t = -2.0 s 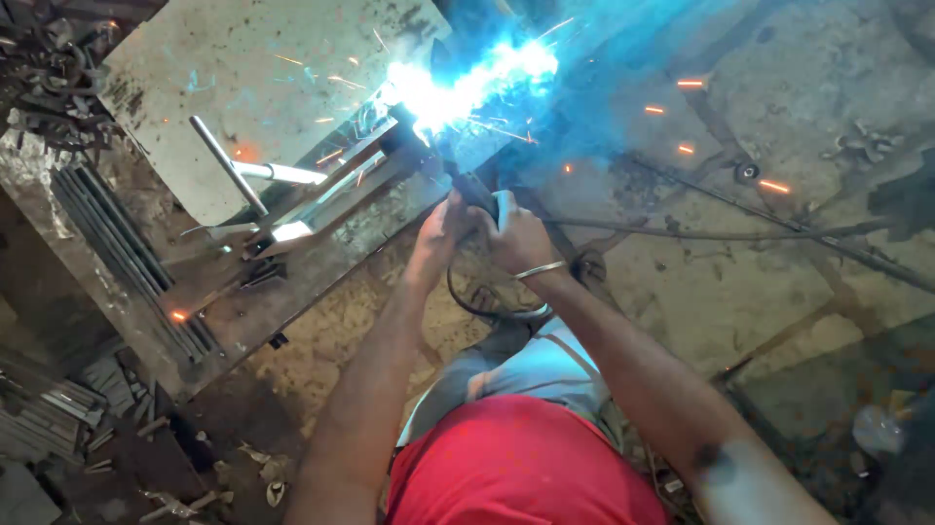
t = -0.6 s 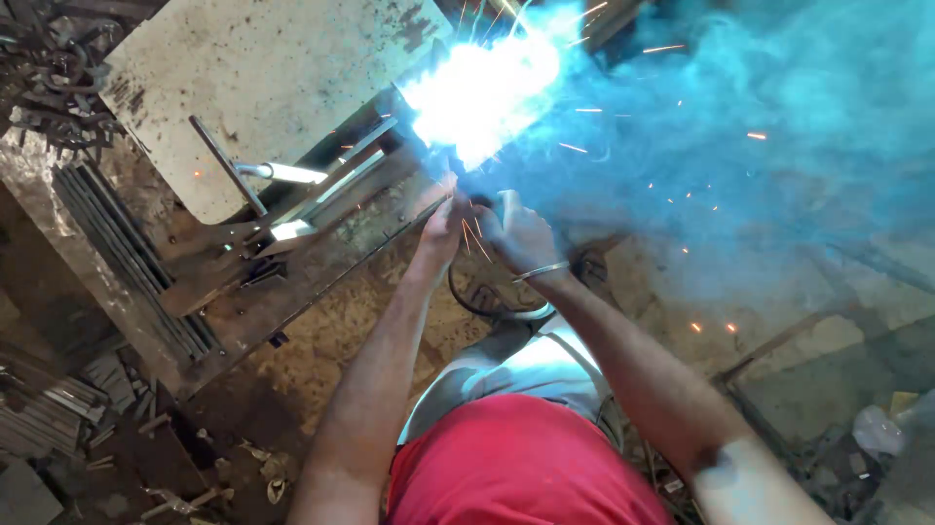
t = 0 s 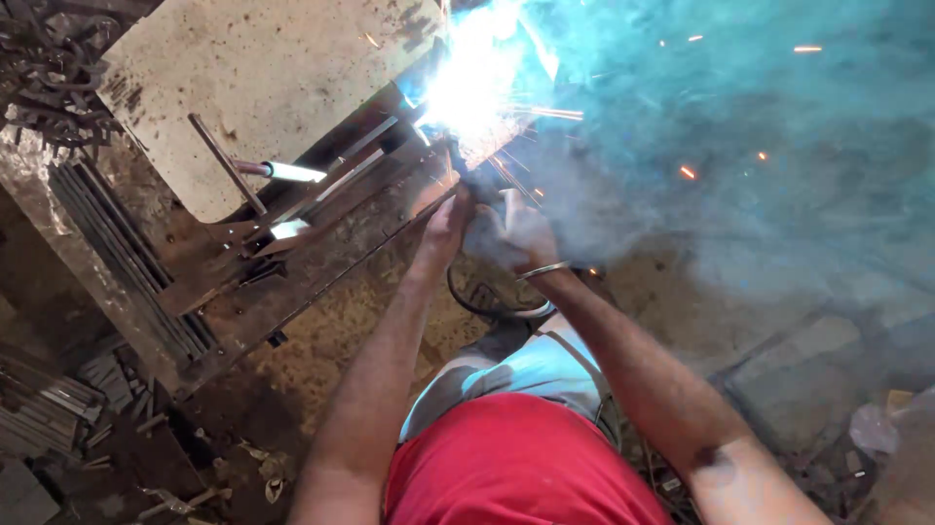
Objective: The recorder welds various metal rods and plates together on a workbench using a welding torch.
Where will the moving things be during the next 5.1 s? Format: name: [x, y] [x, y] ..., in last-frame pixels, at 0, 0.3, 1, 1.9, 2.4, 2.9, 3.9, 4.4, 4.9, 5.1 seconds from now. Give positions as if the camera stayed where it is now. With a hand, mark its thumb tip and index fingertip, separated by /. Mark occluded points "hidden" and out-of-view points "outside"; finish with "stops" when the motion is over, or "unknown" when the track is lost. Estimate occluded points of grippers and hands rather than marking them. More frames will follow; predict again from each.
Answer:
welding torch: [476, 181] [521, 170] [525, 64] [72, 132] [187, 141] [209, 109] [216, 116] stops
short shiny steel rod: hidden hidden hidden outside outside outside [66, 301] [145, 287] [168, 263] [160, 263]
left hand: [461, 193]/[479, 189] [470, 206]/[473, 200] [395, 302]/[400, 283] [142, 187]/[190, 211] [229, 184]/[226, 219] [233, 171]/[226, 204] [142, 273]/[157, 249] [227, 270]/[221, 241] [217, 275]/[219, 244] [209, 279]/[214, 244]
right hand: [479, 207]/[502, 196] [518, 204]/[528, 188] [500, 203]/[491, 183] [362, 126]/[358, 62] outside outside [161, 284]/[171, 276] [181, 274]/[194, 252] [267, 304]/[285, 278] [247, 308]/[252, 281]

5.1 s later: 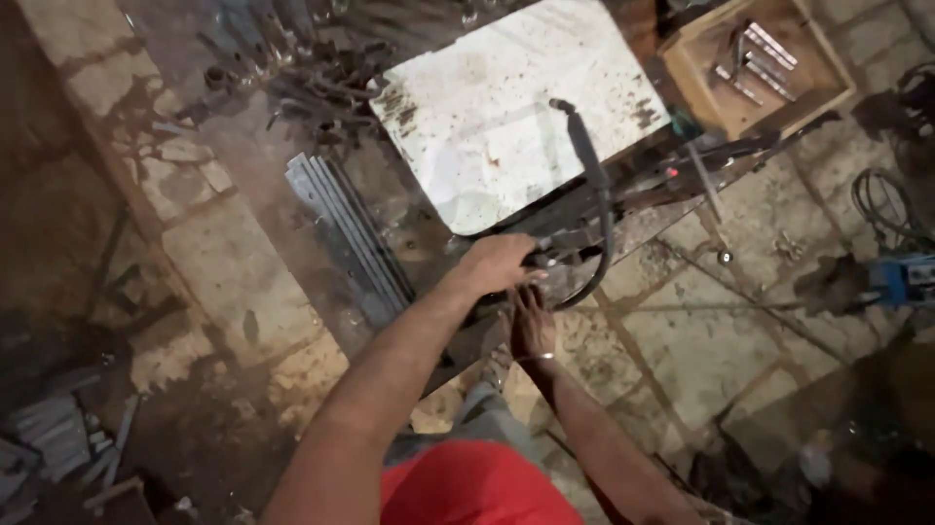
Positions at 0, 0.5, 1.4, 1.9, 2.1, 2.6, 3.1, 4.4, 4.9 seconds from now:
welding torch: [583, 143] [583, 143] [583, 143] [583, 143] [583, 143] [583, 143] [580, 138] [524, 472] [457, 383]
small dark flat metal piece: hidden [526, 315] [576, 282] [573, 269] [566, 266] [550, 262] [544, 261] [548, 268] [562, 264]
left hand: [545, 275]/[529, 248] [545, 275]/[533, 248] [533, 282]/[531, 250] [534, 286]/[530, 250] [525, 278]/[530, 248] [530, 280]/[528, 251] [534, 278]/[526, 256] [533, 285]/[525, 256] [526, 285]/[534, 262]
right hand: [504, 313]/[515, 288] [517, 320]/[528, 314] [571, 282]/[592, 287] [563, 266]/[592, 275] [551, 262]/[587, 270] [586, 266]/[598, 252] [577, 178]/[603, 161] [506, 504]/[496, 492] [439, 408]/[447, 405]

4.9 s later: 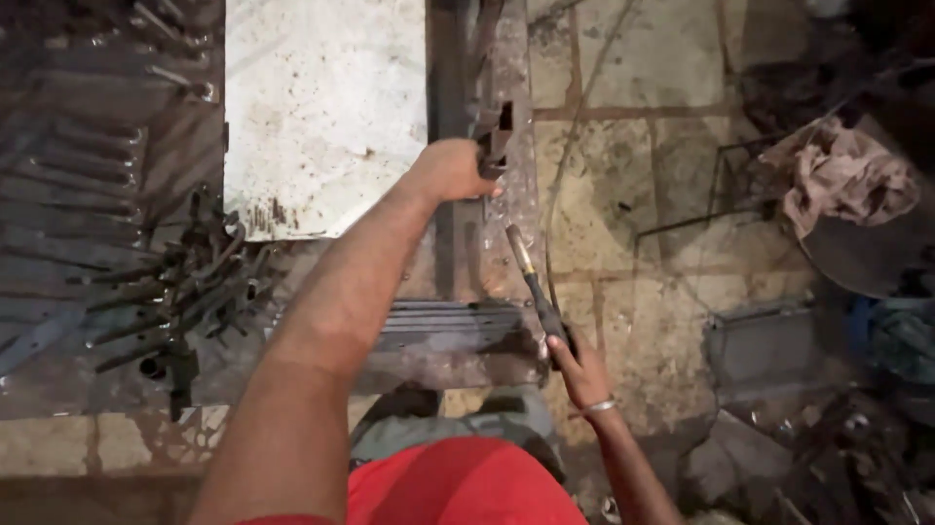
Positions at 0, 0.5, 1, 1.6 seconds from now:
welding torch: [545, 309] [508, 270] [504, 258] [503, 257]
right hand: [556, 339]/[558, 327] [512, 292]/[529, 288] [510, 280]/[525, 281] [506, 281]/[524, 290]

